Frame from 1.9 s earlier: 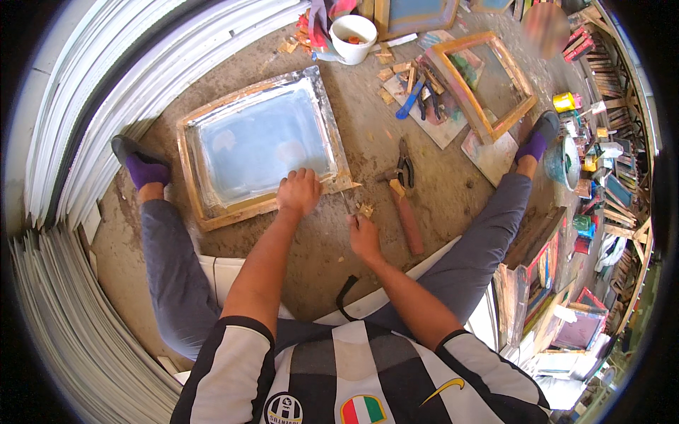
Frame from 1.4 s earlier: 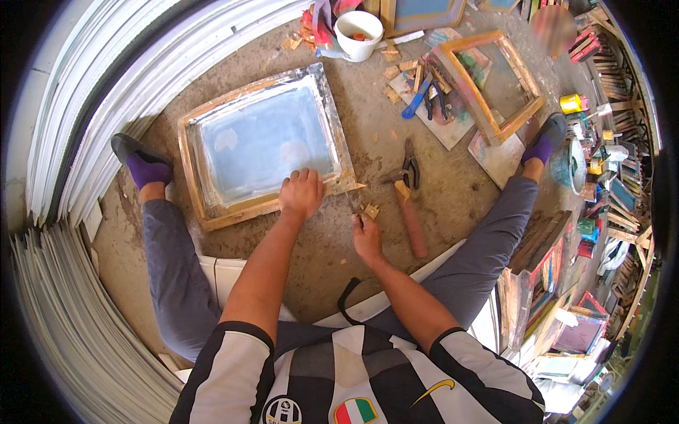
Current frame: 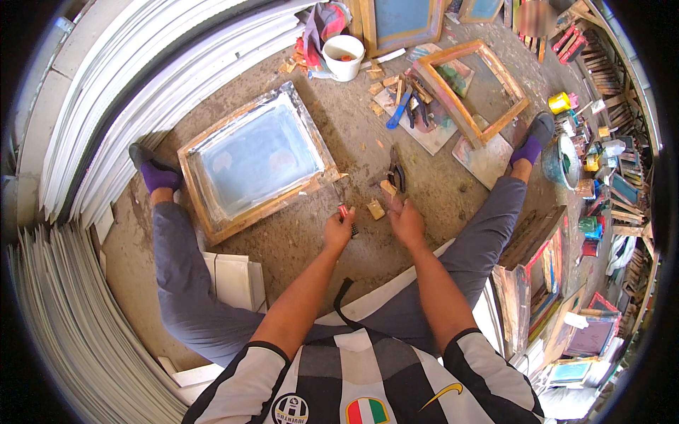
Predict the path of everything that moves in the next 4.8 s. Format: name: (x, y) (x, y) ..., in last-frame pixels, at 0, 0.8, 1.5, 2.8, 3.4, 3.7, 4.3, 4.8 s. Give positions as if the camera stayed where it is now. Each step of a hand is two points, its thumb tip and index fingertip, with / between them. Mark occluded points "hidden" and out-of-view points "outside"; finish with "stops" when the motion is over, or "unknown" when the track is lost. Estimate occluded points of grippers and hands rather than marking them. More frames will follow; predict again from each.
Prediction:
wooden screen-printing frame with pale blue mesh: (256, 161) (256, 161) (256, 161) (243, 164) (232, 175) (227, 180) (229, 171) (230, 172)
screwdriver with red, black and white handle: (345, 212) (347, 214) (343, 192) (318, 129) (295, 76) (291, 61) (309, 53) (315, 57)
claw hammer with reddish wrapped handle: (400, 210) (399, 267) (389, 235) (410, 205) (358, 125) (352, 120) (419, 31) outside
left hand: (355, 209)/(351, 220) (355, 210)/(349, 224) (348, 192)/(344, 206) (248, 163)/(235, 169) (252, 129)/(244, 111) (304, 64)/(303, 55) (315, 67)/(311, 68) (323, 73)/(317, 74)
right hand: (391, 213)/(405, 204) (405, 270)/(399, 260) (399, 249)/(402, 242) (404, 210)/(408, 203) (337, 110)/(348, 113) (331, 106)/(340, 115) (408, 46)/(415, 17) outside

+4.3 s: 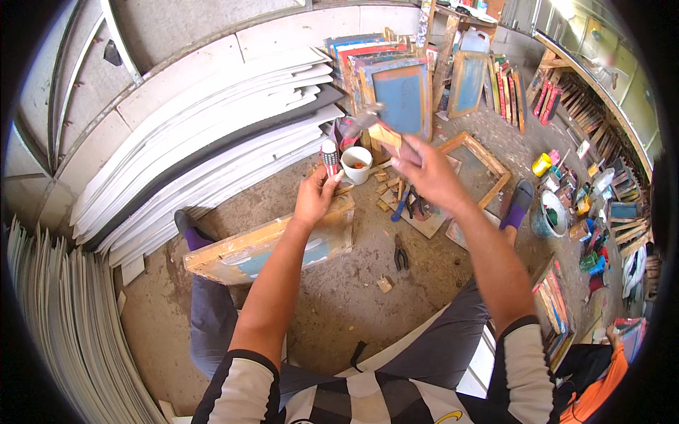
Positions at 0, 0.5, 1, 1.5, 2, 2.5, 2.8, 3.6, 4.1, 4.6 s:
wooden screen-printing frame with pale blue mesh: (272, 244) (272, 246) (271, 248) (273, 245) (270, 236) (275, 237) (281, 242) (295, 254) stops
screwdriver with red, black and white handle: (332, 165) (336, 168) (335, 171) (334, 167) (313, 163) (351, 222) (360, 228) (366, 307) stops
claw hammer with reddish wrapped handle: (399, 146) (390, 100) (386, 132) (414, 180) (423, 265) (424, 287) stops
left hand: (336, 175)/(333, 175) (341, 179)/(337, 180) (343, 179)/(337, 180) (344, 185)/(330, 180) (310, 225)/(287, 214) (314, 238)/(307, 226) (317, 249)/(313, 238) (341, 290)/(326, 286) (334, 272)/(324, 266) (335, 272)/(325, 267)
right hand: (389, 160)/(394, 138) (380, 130)/(376, 103) (387, 144)/(382, 115) (409, 186)/(414, 167) (417, 268)/(425, 260) (386, 211)/(379, 221) (353, 237)/(362, 228) (361, 299)/(360, 308) (361, 302)/(364, 307) (363, 301)/(369, 304)

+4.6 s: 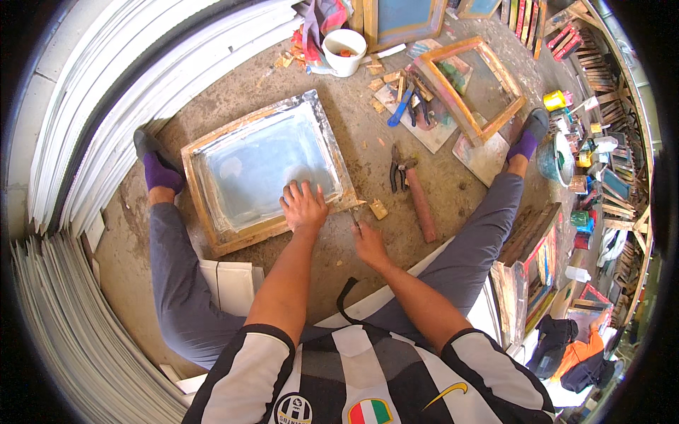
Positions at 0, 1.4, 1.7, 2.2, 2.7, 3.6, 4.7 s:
right hand: (353, 226)/(359, 228) (348, 217)/(348, 228) (351, 226)/(355, 229) (345, 212)/(346, 222) (353, 232)/(357, 231) (354, 241)/(364, 237) (350, 221)/(357, 224)

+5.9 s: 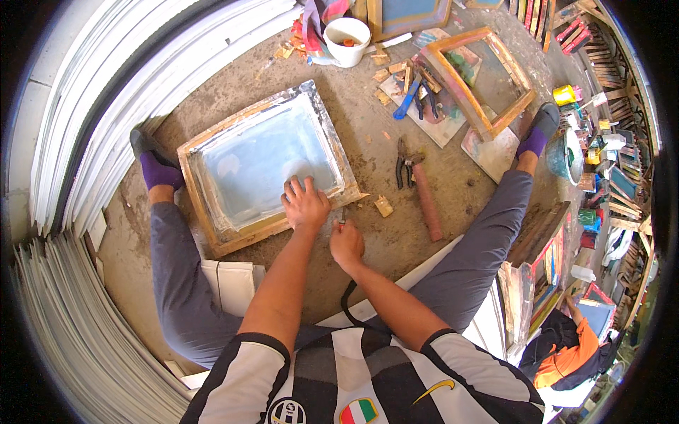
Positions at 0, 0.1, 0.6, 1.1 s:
screwdriver with red, black and white handle: (343, 225) (339, 224) (345, 225) (388, 219)
left hand: (319, 193)/(308, 180) (318, 193)/(308, 180) (321, 193)/(310, 181) (316, 181)/(303, 163)
right hand: (335, 221)/(341, 229) (332, 219)/(342, 224) (338, 218)/(351, 218) (382, 210)/(391, 209)

